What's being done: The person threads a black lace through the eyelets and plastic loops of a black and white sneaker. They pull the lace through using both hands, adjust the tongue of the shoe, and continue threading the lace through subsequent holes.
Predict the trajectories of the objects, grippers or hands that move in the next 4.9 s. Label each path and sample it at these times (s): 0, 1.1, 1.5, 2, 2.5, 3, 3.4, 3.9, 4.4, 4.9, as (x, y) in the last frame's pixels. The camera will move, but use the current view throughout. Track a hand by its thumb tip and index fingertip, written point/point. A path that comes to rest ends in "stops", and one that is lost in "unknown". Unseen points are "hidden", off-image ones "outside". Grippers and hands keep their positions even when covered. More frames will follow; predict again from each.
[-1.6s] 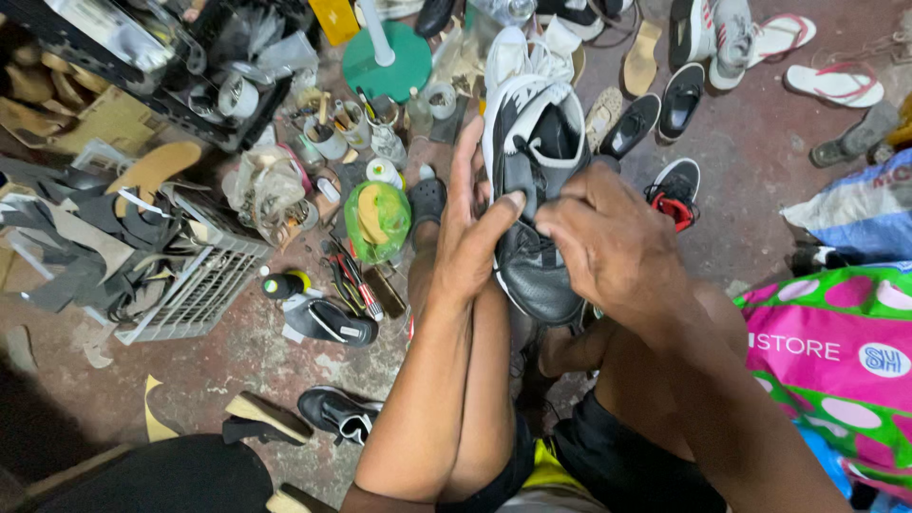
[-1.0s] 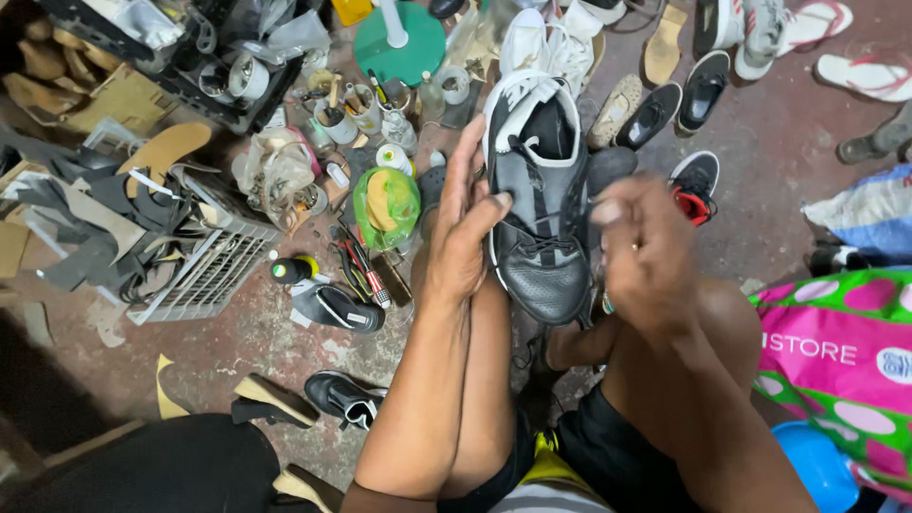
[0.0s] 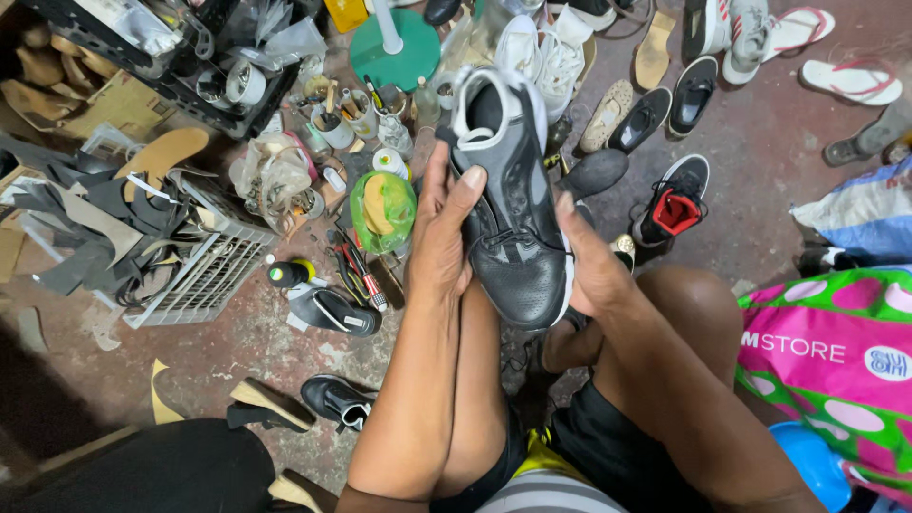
black and white sneaker: (509, 197) (536, 177) (529, 166) (520, 167) (519, 164) (528, 159) (537, 158) (545, 161) (543, 163) (540, 167)
black shoelace: (513, 238) (559, 221) (535, 218) (524, 223) (522, 229) (519, 238) stops
left hand: (472, 176)/(460, 135) (429, 180)/(454, 124) (480, 189)/(465, 126) (505, 196)/(476, 129) (478, 212)/(466, 126) (468, 203)/(465, 140) (469, 181)/(481, 171) (477, 181)/(479, 164) (467, 183)/(471, 164) (468, 186)/(475, 165)
right hand: (566, 195)/(510, 179) (598, 161)/(534, 151) (582, 163)/(535, 140) (571, 183)/(541, 149) (565, 184)/(541, 132) (557, 208)/(585, 124) (566, 207)/(601, 134) (572, 200)/(551, 146) (572, 199)/(546, 150) (584, 202)/(538, 152)

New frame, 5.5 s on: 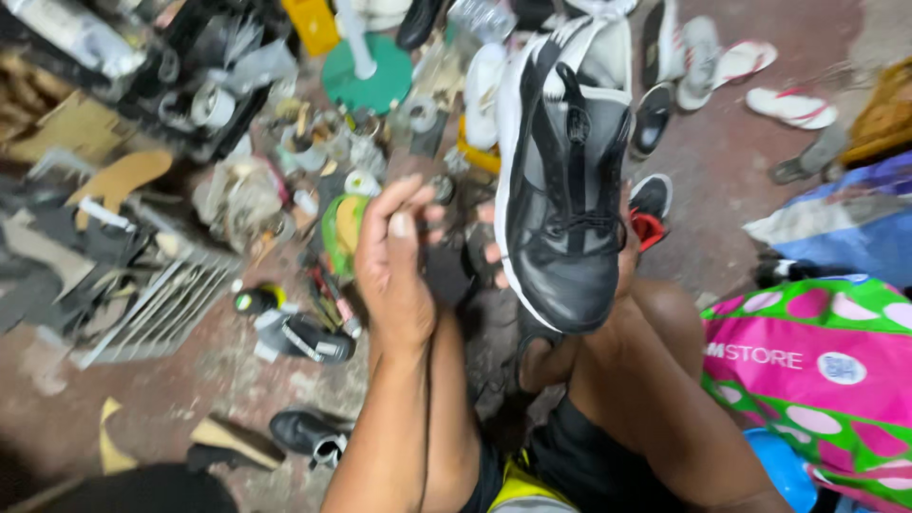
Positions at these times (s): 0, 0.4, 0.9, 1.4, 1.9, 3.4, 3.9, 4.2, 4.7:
black and white sneaker: (566, 171) (566, 166) (565, 162) (535, 160) (533, 162) (557, 168) (556, 165) (564, 168) (575, 166)
black shoelace: (577, 225) (597, 233) (590, 224) (532, 218) (535, 218) (566, 247) (560, 235) (565, 239) (568, 239)
left hand: (402, 218)/(412, 183) (415, 209)/(426, 188) (415, 204)/(428, 187) (412, 198)/(425, 183) (414, 198)/(429, 182) (401, 229)/(411, 221) (380, 253)/(388, 247) (352, 260)/(359, 254) (308, 271)/(315, 261)
right hand: (577, 203)/(521, 157) (604, 178)/(488, 163) (623, 188)/(488, 171) (608, 175)/(493, 165) (607, 175)/(493, 166) (654, 181)/(496, 155) (643, 165)/(496, 143) (652, 174)/(502, 147) (656, 181)/(516, 150)

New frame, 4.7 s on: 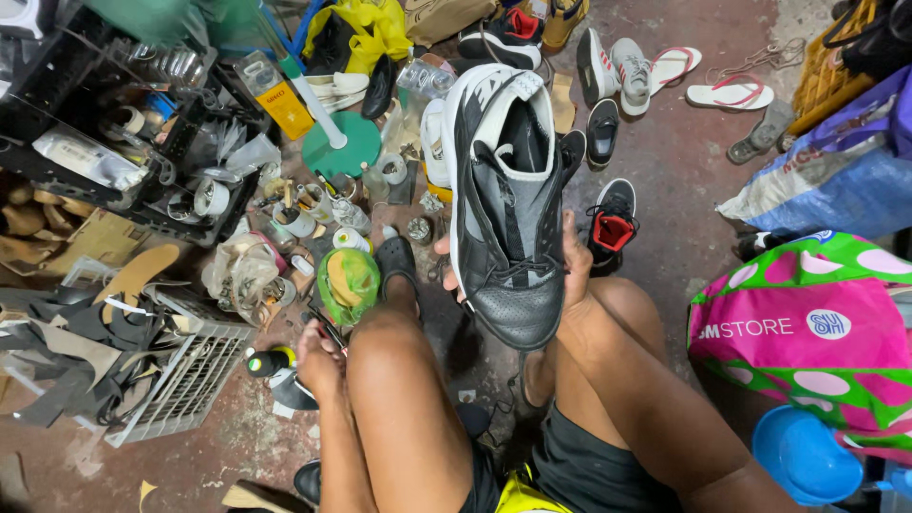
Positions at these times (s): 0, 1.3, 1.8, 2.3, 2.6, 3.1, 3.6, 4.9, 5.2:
black and white sneaker: (510, 205) (513, 212) (516, 211) (518, 211) (513, 210) (518, 208) (518, 209) (536, 201) (533, 205)
black shoelace: (516, 268) (522, 268) (524, 267) (527, 267) (522, 269) (529, 269) (528, 270) (543, 267) (540, 273)
left hand: (309, 333)/(315, 323) (373, 225)/(388, 221) (356, 224)/(376, 251) (317, 233)/(335, 258) (338, 233)/(354, 259) (379, 272)/(391, 272) (388, 285)/(404, 277) (374, 284)/(395, 286) (373, 287)/(395, 287)
right hand: (575, 209)/(462, 199) (579, 205)/(464, 191) (579, 204)/(465, 193) (584, 204)/(464, 195) (580, 205)/(457, 201) (582, 209)/(469, 205) (583, 204)/(460, 192) (612, 202)/(480, 189) (605, 199)/(473, 193)

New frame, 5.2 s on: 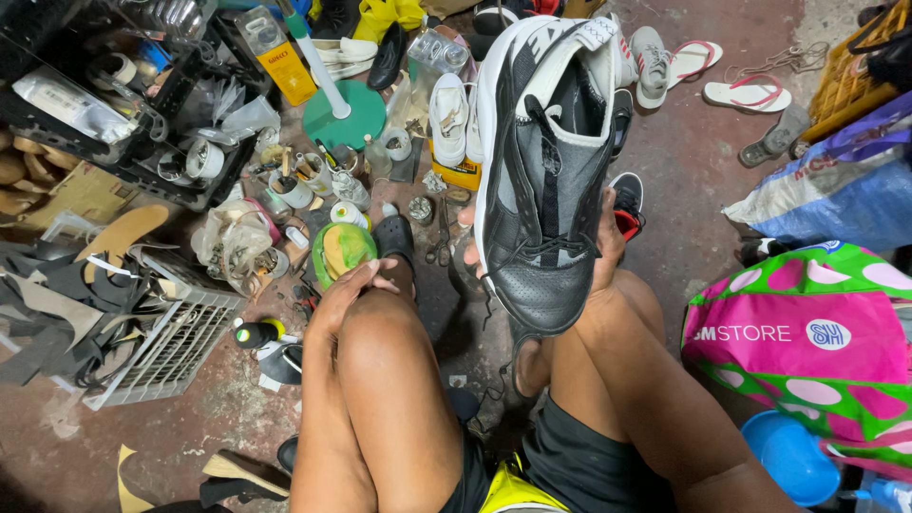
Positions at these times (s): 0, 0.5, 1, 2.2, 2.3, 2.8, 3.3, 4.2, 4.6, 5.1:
right hand: (620, 172)/(483, 162) (613, 181)/(485, 160) (610, 186)/(487, 168) (610, 184)/(488, 172) (609, 184)/(487, 173) (611, 190)/(491, 176) (610, 188)/(490, 172) stops

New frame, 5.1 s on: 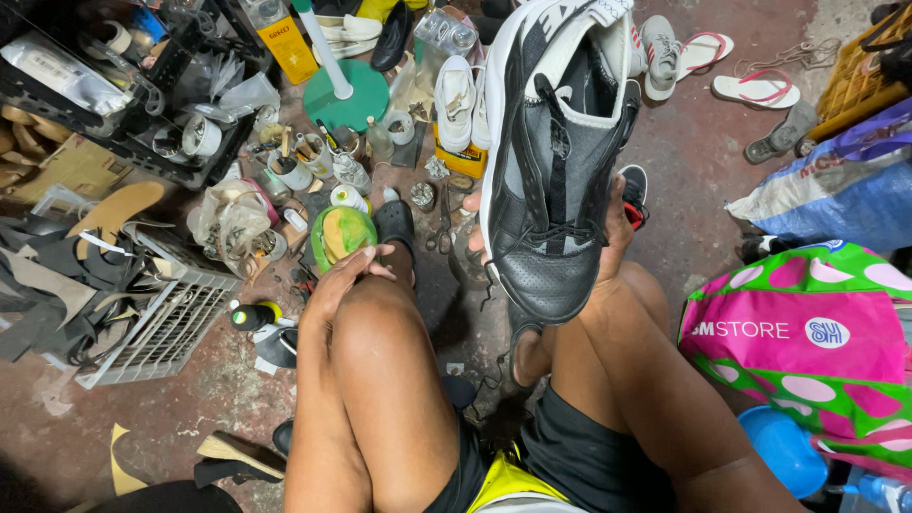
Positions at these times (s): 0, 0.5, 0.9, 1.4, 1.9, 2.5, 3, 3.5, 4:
black and white sneaker: (553, 160) (554, 158) (552, 163) (554, 164) (554, 166) (554, 163) (553, 161) (539, 192) (507, 207)
black shoelace: (554, 232) (555, 234) (553, 237) (555, 238) (555, 239) (556, 236) (554, 233) (541, 257) (506, 255)
left hand: (366, 252)/(387, 253) (365, 252)/(388, 251) (365, 253)/(388, 253) (366, 253)/(388, 254) (366, 253)/(388, 253) (363, 252)/(386, 253) (367, 250)/(390, 252) (397, 241)/(414, 237) (450, 196)/(440, 150)
right hand: (625, 176)/(499, 157) (626, 182)/(500, 162) (626, 173)/(496, 152) (630, 169)/(491, 147) (627, 174)/(498, 156) (630, 184)/(504, 161) (625, 183)/(501, 161) (622, 193)/(496, 170) (550, 206)/(492, 202)

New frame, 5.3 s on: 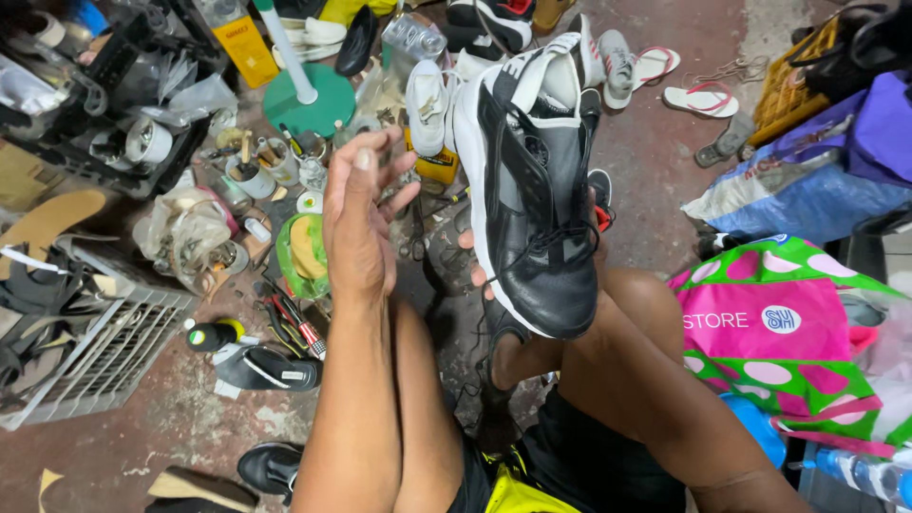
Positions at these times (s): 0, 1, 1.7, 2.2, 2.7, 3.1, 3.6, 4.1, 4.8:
black and white sneaker: (530, 188) (501, 188) (471, 181) (474, 224) (484, 226) (486, 221) (508, 231) (543, 263) (544, 255)
black shoelace: (553, 239) (497, 241) (500, 240) (574, 269) (576, 302) (576, 323) (597, 319) (561, 275) (561, 274)
left hand: (361, 157)/(379, 139) (447, 191)/(427, 210) (413, 197)/(418, 205) (420, 226)/(415, 243) (417, 230)/(442, 212) (401, 232)/(427, 211) (460, 227)/(471, 231) (513, 243)/(504, 256) (530, 243)/(535, 222)
right hand: (592, 184)/(473, 191) (558, 194)/(493, 186) (565, 271)/(577, 285) (798, 290)/(753, 324) unknown

